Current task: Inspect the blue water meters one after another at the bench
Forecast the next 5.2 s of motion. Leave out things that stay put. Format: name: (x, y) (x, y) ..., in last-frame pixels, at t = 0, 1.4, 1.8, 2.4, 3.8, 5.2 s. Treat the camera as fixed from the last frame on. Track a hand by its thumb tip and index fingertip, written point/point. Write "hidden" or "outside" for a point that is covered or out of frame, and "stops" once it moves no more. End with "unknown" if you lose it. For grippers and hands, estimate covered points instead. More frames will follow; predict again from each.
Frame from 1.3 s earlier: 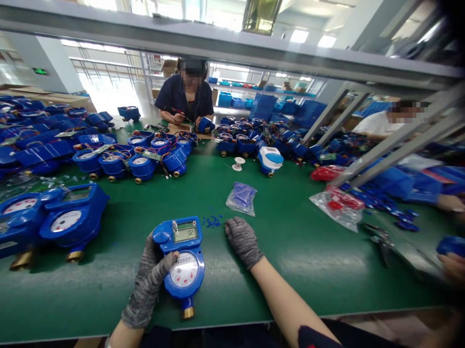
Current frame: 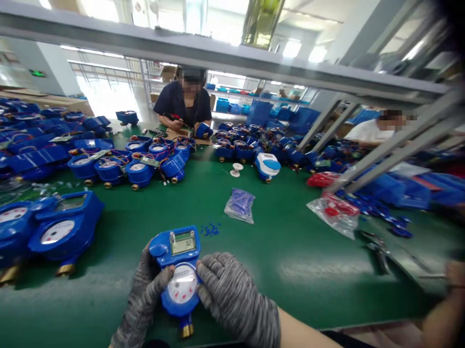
blue water meter with LCD and dial: (178, 273) hidden hidden (186, 262) (185, 263) (177, 254)
right hand: (202, 287)/(196, 274) (278, 166)/(283, 163) unknown

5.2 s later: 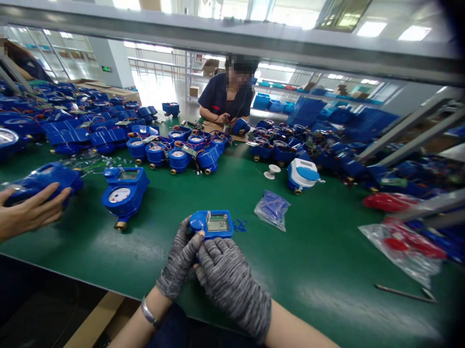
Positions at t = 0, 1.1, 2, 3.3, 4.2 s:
blue water meter with LCD and dial: (210, 237) (214, 242) (194, 248) (196, 249) (191, 238)
left hand: (204, 233)/(198, 217) (207, 239)/(199, 216) (184, 240)/(181, 220) (188, 239)/(183, 219) (186, 258)/(179, 234)
right hand: (198, 266)/(194, 253) (253, 226)/(251, 229) (253, 227)/(252, 229) (238, 244)/(233, 234) (257, 239)/(251, 234)

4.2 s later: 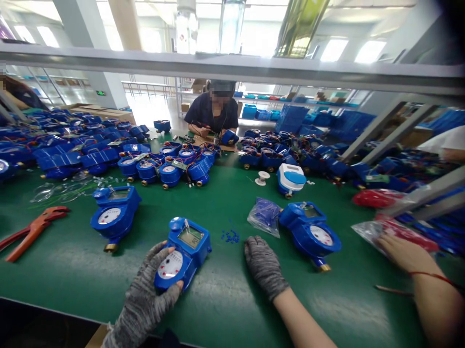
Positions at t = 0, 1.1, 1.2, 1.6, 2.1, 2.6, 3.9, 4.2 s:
blue water meter with LCD and dial: (182, 255) (185, 246) (186, 245) (190, 242) (190, 241) (184, 241) (126, 235) (116, 234)
blue water meter with LCD and dial: (116, 212) (116, 212) (116, 212) (116, 212) (116, 212) (116, 212) (113, 207) (88, 211)
left hand: (177, 277)/(169, 251) (163, 260)/(177, 245) (164, 252)/(178, 242) (168, 249)/(180, 236) (168, 250)/(178, 236) (170, 252)/(178, 238) (121, 226)/(106, 213) (96, 228)/(78, 216)
right hand: (252, 249)/(246, 245) (238, 237)/(237, 238) (233, 235)/(232, 235) (218, 236)/(216, 236) (217, 237)/(214, 240) (214, 237)/(210, 245) unknown

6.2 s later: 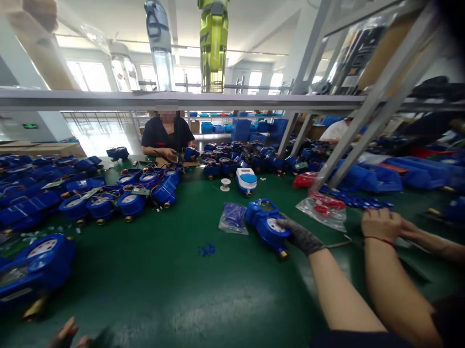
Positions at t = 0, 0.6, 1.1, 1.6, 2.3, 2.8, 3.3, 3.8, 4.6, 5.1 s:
blue water meter with LCD and dial: (256, 229) (197, 291) (185, 293) (186, 294) (186, 301) (187, 301) (184, 296) stops

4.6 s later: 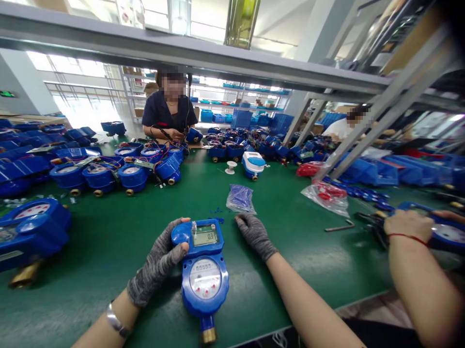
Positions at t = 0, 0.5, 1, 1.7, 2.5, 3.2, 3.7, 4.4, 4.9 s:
blue water meter with LCD and dial: (203, 264) (203, 264) (199, 257) (197, 258) (198, 257) stops
right hand: (237, 219)/(235, 218) (236, 224)/(233, 224) (235, 222)/(234, 223) (220, 244)/(219, 251) (220, 250)/(216, 250) (223, 255)/(219, 243) (210, 243)/(199, 242) (234, 219)/(232, 212) (232, 212)/(230, 210)

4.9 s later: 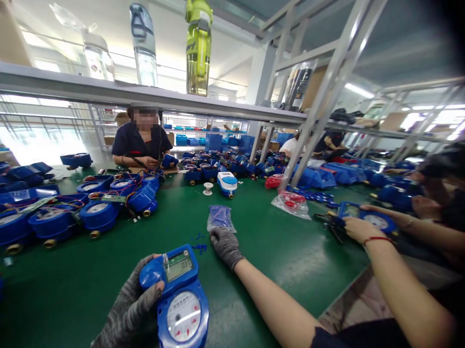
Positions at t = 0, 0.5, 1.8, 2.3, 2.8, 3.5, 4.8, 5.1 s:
blue water meter with LCD and dial: (178, 295) (181, 294) (169, 307) (172, 290) (183, 293) (173, 296) (167, 296) (170, 295)
left hand: (168, 277)/(157, 256) (168, 275)/(157, 255) (152, 276)/(156, 259) (154, 275)/(158, 259) (164, 278)/(163, 254) (195, 325)/(148, 294) (172, 330)/(144, 312) (175, 329)/(147, 311)
right hand: (214, 235)/(212, 234) (214, 234)/(213, 233) (158, 302)/(158, 306) (151, 344)/(155, 324) (210, 235)/(206, 235) (219, 246)/(217, 246) (201, 279)/(195, 274) (202, 277)/(198, 277)

